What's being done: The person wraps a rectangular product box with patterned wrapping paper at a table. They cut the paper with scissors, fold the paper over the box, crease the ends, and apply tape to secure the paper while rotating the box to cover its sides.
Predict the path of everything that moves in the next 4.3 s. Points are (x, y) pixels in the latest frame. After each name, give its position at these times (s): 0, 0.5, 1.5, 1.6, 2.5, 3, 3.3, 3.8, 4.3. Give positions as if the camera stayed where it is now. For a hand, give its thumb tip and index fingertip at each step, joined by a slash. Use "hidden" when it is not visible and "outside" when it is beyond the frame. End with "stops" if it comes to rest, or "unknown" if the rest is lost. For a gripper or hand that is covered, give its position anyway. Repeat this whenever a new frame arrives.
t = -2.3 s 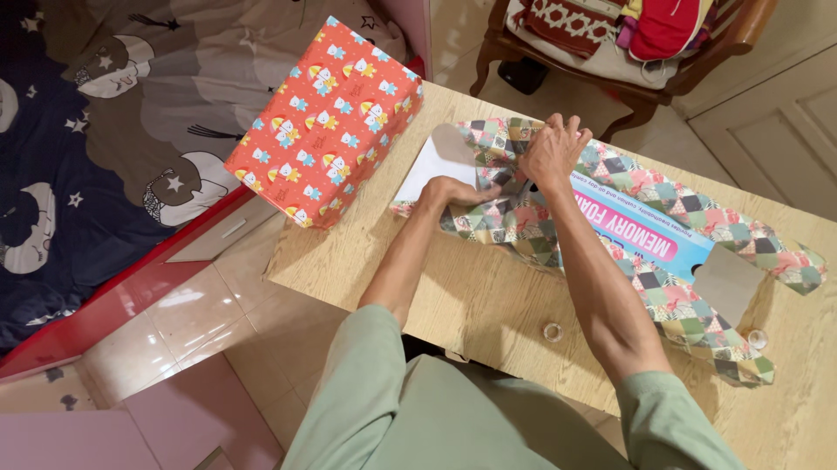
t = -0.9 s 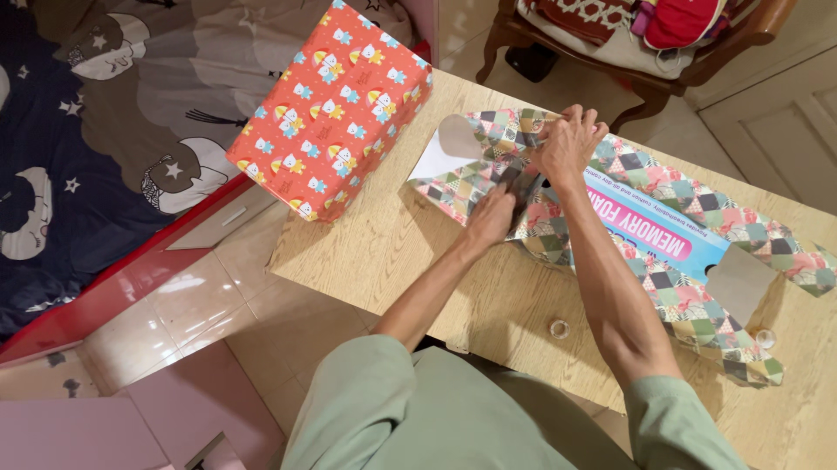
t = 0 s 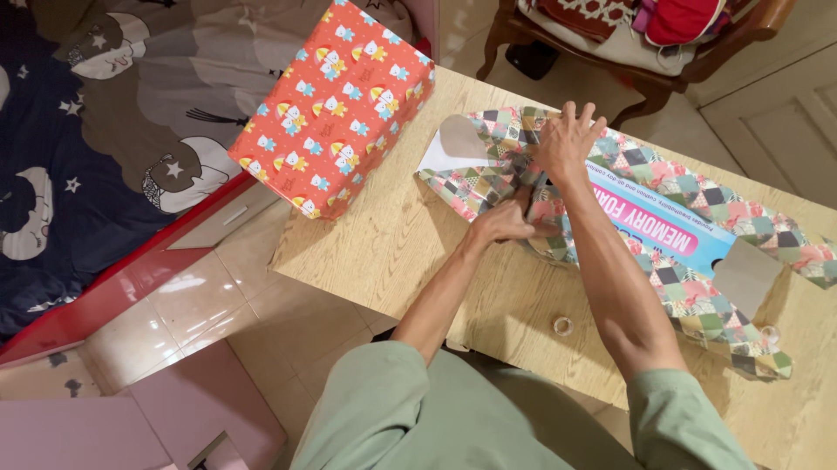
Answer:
left hand: (553, 233)/(527, 180) (548, 221)/(532, 177) (537, 217)/(527, 180) (532, 213)/(527, 179) (499, 166)/(500, 157) (506, 162)/(503, 161) (523, 165)/(518, 161) (508, 193)/(519, 182) (512, 209)/(527, 178)
right hand: (544, 138)/(552, 131) (541, 152)/(546, 143) (524, 179)/(523, 148) (526, 181)/(522, 148) (518, 165)/(519, 151) (509, 203)/(522, 207) (511, 203)/(538, 212) (515, 202)/(535, 206) (518, 202)/(535, 207)

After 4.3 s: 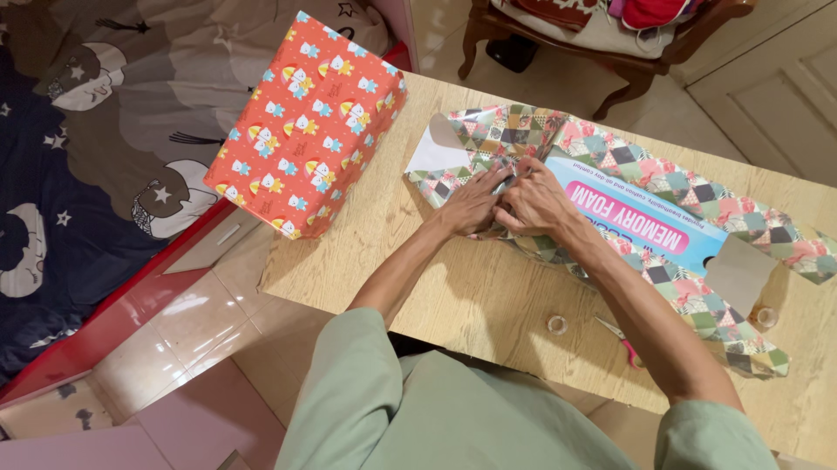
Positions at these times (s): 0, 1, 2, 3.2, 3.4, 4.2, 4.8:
diamond-patterned wrapping paper: (615, 236) (613, 232) (611, 235) (620, 237) (615, 233) (617, 241) (631, 247)
left hand: (496, 213)/(510, 181) (508, 207)/(524, 166) (484, 225)/(493, 236) (506, 234)/(499, 235) (505, 232)/(496, 231) (499, 223)/(498, 221) (538, 246)/(539, 219)
right hand: (498, 209)/(516, 212) (505, 211)/(516, 212) (498, 208)/(511, 213) (546, 157)/(573, 125) (549, 134)/(565, 134) (545, 125)/(541, 123) (588, 147)/(561, 125)

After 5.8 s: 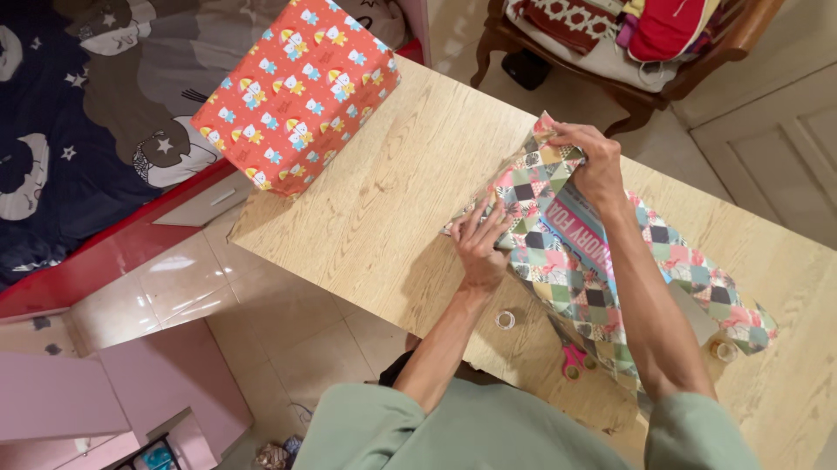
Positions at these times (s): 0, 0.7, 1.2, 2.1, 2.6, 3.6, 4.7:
blue memory foam box: (588, 242) (583, 251) (585, 253) (586, 253) (582, 249) (569, 233) (554, 224)
diamond-patterned wrapping paper: (585, 255) (580, 261) (582, 265) (583, 265) (580, 261) (573, 241) (562, 237)
left hand: (512, 235)/(512, 217) (513, 235)/(514, 227) (517, 251)/(528, 235) (517, 249)/(530, 240) (535, 196)/(514, 163) (502, 203)/(478, 169) (492, 113)/(495, 123)
right hand: (568, 156)/(556, 139) (560, 161)/(569, 153) (582, 176)/(574, 172) (575, 163)/(583, 172) (569, 165)/(581, 172) (515, 147)/(526, 130) (517, 152)/(530, 136)

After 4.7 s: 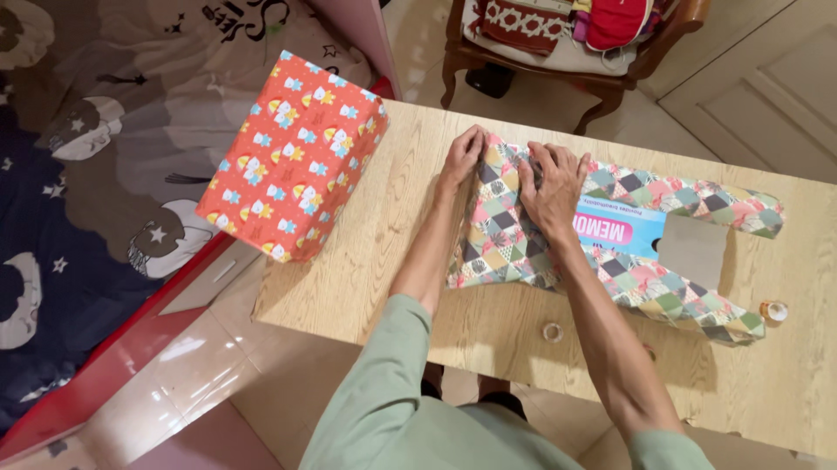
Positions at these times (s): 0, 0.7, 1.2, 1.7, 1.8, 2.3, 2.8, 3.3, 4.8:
left hand: (485, 131)/(490, 139) (499, 134)/(499, 140) (496, 135)/(494, 147) (504, 140)/(496, 141) (503, 139)/(491, 140) (495, 151)/(497, 138) (504, 142)/(504, 143) (503, 137)/(502, 142) (507, 194)/(484, 151)
right hand: (522, 163)/(530, 146) (526, 160)/(533, 143) (529, 164)/(537, 144) (527, 161)/(535, 142) (527, 163)/(536, 143) (528, 165)/(537, 144) (529, 162)/(537, 144) (531, 163)/(537, 143) (532, 162)/(538, 162)

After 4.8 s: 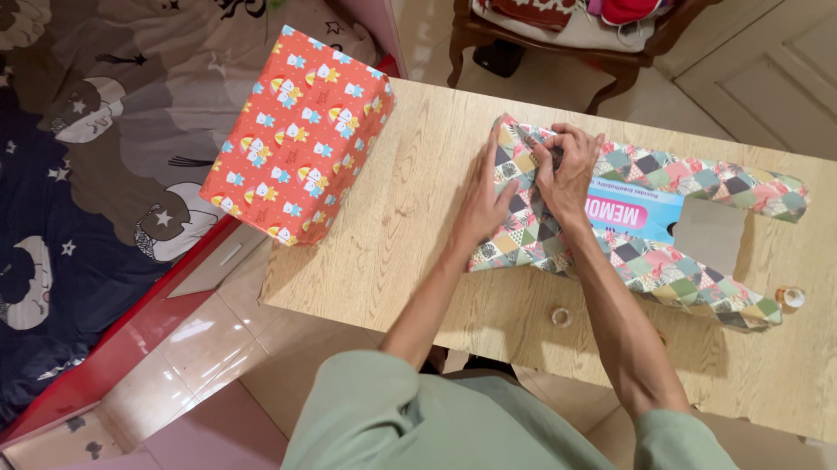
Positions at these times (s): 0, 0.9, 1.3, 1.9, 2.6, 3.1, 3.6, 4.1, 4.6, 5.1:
blue memory foam box: (588, 209) (587, 219) (585, 226) (580, 226) (582, 226) (577, 228) (575, 237) (582, 224) (577, 227) (572, 230)
diamond-patterned wrapping paper: (600, 221) (603, 233) (601, 239) (597, 237) (598, 240) (591, 241) (574, 231) (577, 236) (568, 238) (566, 236)
left hand: (514, 183)/(490, 138) (514, 226)/(488, 173) (472, 274)/(466, 233) (470, 269)/(466, 240) (456, 266)/(463, 251) (454, 261)/(452, 255) (414, 245)/(403, 243) (476, 261)/(474, 247) (469, 266)/(458, 243) (404, 207)/(395, 205)
right hand: (540, 149)/(546, 150) (514, 213)/(510, 187) (512, 219)/(513, 186) (513, 219)/(511, 185) (513, 219)/(512, 185) (499, 227)/(504, 193) (473, 275)/(480, 216) (491, 263)/(475, 239) (477, 268)/(473, 237) (467, 261)/(465, 221)

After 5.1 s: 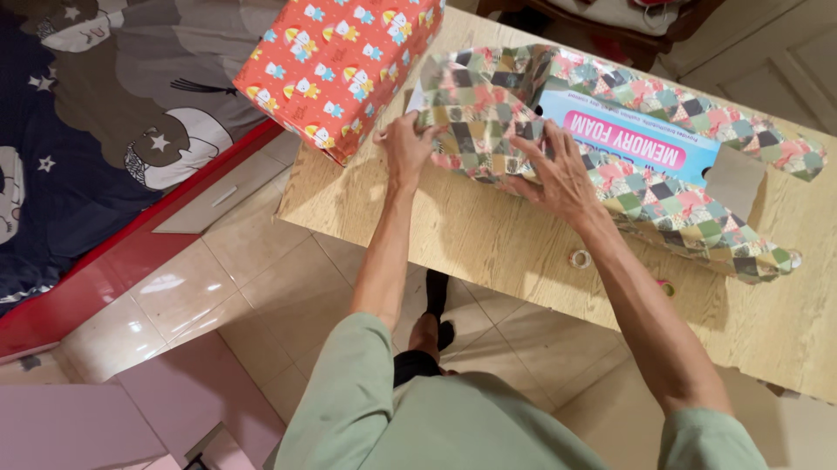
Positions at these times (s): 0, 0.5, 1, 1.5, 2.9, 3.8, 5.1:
left hand: (443, 128)/(432, 127) (431, 125)/(411, 119) (499, 195)/(504, 163) (483, 184)/(507, 172) (490, 151)/(504, 140) (482, 184)/(492, 180) (497, 161)/(504, 143)
right hand: (506, 181)/(514, 134) (499, 176)/(511, 148) (513, 192)/(511, 150) (511, 186)/(515, 167) (509, 191)/(528, 174) (501, 186)/(527, 175) (503, 182)/(514, 173)

